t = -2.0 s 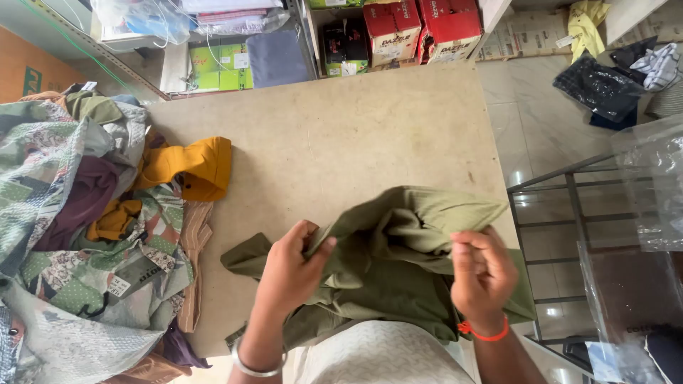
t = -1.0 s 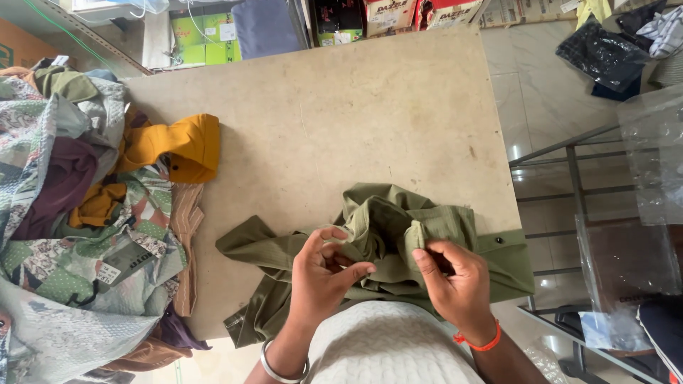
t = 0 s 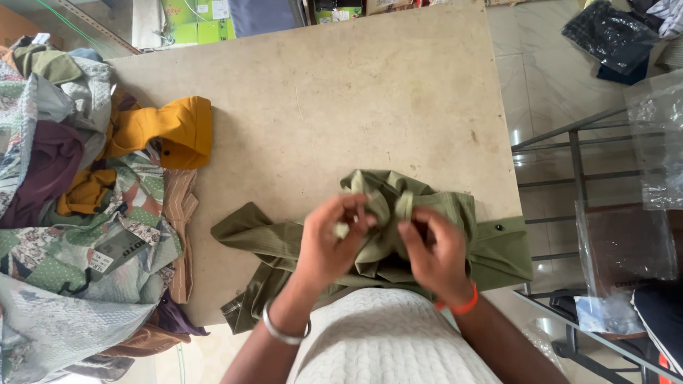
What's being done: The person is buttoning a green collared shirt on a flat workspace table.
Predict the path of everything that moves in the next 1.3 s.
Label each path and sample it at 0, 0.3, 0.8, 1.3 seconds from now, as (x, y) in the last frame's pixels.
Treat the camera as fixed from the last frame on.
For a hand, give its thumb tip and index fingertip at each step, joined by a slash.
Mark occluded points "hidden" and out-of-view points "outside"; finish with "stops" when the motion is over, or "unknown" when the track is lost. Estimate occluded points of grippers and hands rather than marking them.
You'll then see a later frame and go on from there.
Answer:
olive green collared shirt: (384, 237) (381, 172) (371, 156) (366, 156)
left hand: (373, 220)/(370, 201) (300, 72)/(294, 50) (300, 214)/(278, 182) (312, 261)/(301, 248)
right hand: (403, 223)/(408, 220) (455, 38)/(462, 48) (466, 203)/(500, 171) (420, 247)/(416, 225)

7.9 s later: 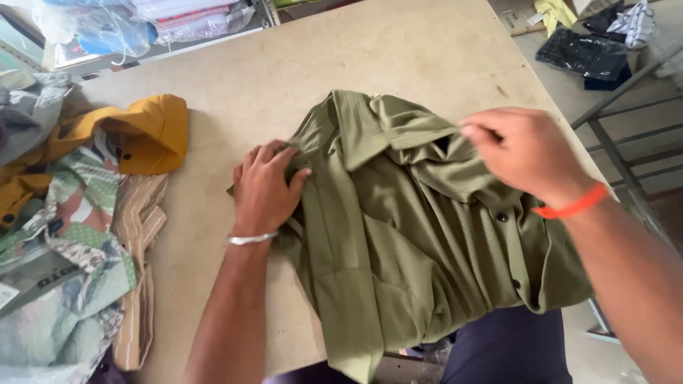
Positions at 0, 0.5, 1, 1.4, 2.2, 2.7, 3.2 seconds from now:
olive green collared shirt: (411, 229) (423, 259) (413, 257) (392, 234) (415, 246) (425, 232) (407, 219)
left hand: (306, 171)/(294, 150) (276, 199)/(263, 171) (273, 211)/(270, 171) (262, 190)/(256, 188) (352, 264)/(360, 212) (312, 172)/(317, 164) (331, 107)/(298, 60)
right hand: (466, 133)/(463, 127) (608, 222)/(607, 172) (415, 183)/(405, 180) (408, 134)/(402, 117) (395, 176)/(374, 162) (431, 103)/(417, 85) (361, 117)/(354, 21)

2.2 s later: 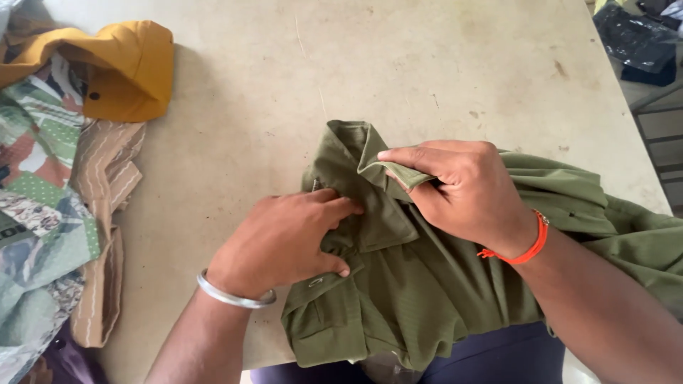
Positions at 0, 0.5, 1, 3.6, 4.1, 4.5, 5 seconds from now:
olive green collared shirt: (422, 261) (440, 254) (419, 233) (314, 307) outside outside (389, 180)
left hand: (344, 272)/(359, 211) (306, 162)/(314, 155) (336, 81)/(299, 12) outside/(410, 378) unknown
right hand: (407, 176)/(384, 157) (471, 93)/(457, 67) (378, 101)/outside (494, 323)/(502, 287) outside outside (437, 60)/outside

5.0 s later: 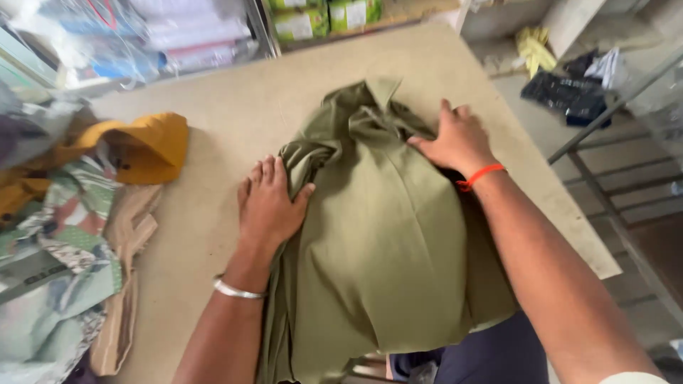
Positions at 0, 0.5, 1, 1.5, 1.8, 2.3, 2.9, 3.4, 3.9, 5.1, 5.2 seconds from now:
olive green collared shirt: (379, 235) (378, 242) (375, 264) (362, 266) (359, 266) (361, 267) (358, 265) (360, 261) stops
left hand: (309, 188)/(274, 156) (298, 170)/(297, 163) (313, 274)/(289, 255) (287, 294)/(277, 271) (254, 292)/(255, 285) (215, 290)/(218, 286) (304, 342)/(279, 313) (310, 331)/(294, 305) (294, 317)/(284, 304) outside outside
right hand: (409, 143)/(443, 100) (395, 151)/(400, 152) (386, 192)/(379, 185) (316, 173)/(322, 143) (318, 134)/(314, 126) (323, 129)/(314, 115) (321, 144)/(311, 129) (321, 146)/(309, 134) (320, 142)/(311, 124) (320, 137)/(315, 133) (321, 137)/(315, 132)

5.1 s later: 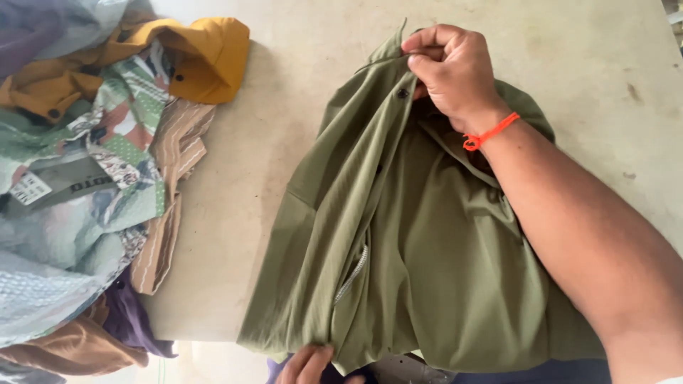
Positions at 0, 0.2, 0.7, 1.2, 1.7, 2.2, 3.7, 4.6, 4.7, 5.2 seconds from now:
olive green collared shirt: (416, 219) (417, 216) (420, 216) (443, 223) (455, 229) (463, 217) (462, 219) (457, 256) (455, 253) (446, 221)
left hand: (357, 363)/(322, 337) (338, 352)/(305, 332) unknown
right hand: (412, 58)/(407, 50) (414, 57)/(408, 49) (418, 61)/(411, 52) (494, 143)/(525, 122) (617, 266)/(654, 221) (620, 349)/(642, 329) (532, 301)/(593, 248) outside/(524, 328) (505, 351)/(522, 305) (447, 185)/(475, 184)

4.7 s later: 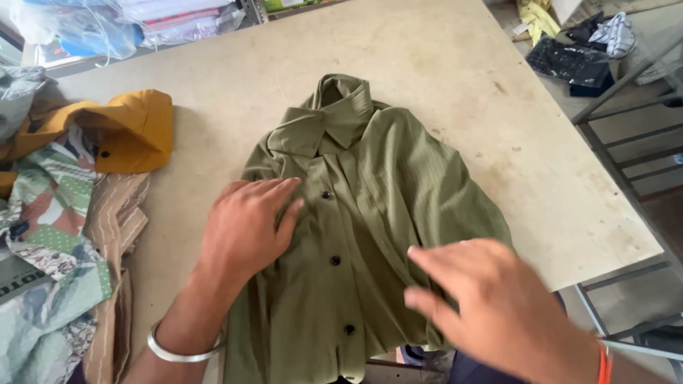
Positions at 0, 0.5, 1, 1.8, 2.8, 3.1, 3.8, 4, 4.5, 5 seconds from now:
olive green collared shirt: (368, 235) (358, 212) (355, 211) (355, 210) (356, 212) (356, 212) (356, 210) (356, 211) (357, 212) (361, 213)
left hand: (305, 207)/(300, 176) (311, 182)/(311, 169) (322, 180)/(320, 175) (323, 174)/(322, 166) (328, 171)/(326, 161) (330, 170)/(328, 162) (328, 171)/(330, 161) (326, 170)/(328, 161) (327, 170)/(328, 163) (335, 175)/(336, 148)
right hand: (404, 292)/(411, 253) (342, 180)/(365, 173) (347, 175)/(357, 171) (353, 162)/(355, 155) (348, 161)/(342, 164) (339, 164)/(335, 171) (341, 167)/(339, 172) (342, 168)/(339, 173) (345, 170)/(339, 173) (340, 184)/(342, 175)

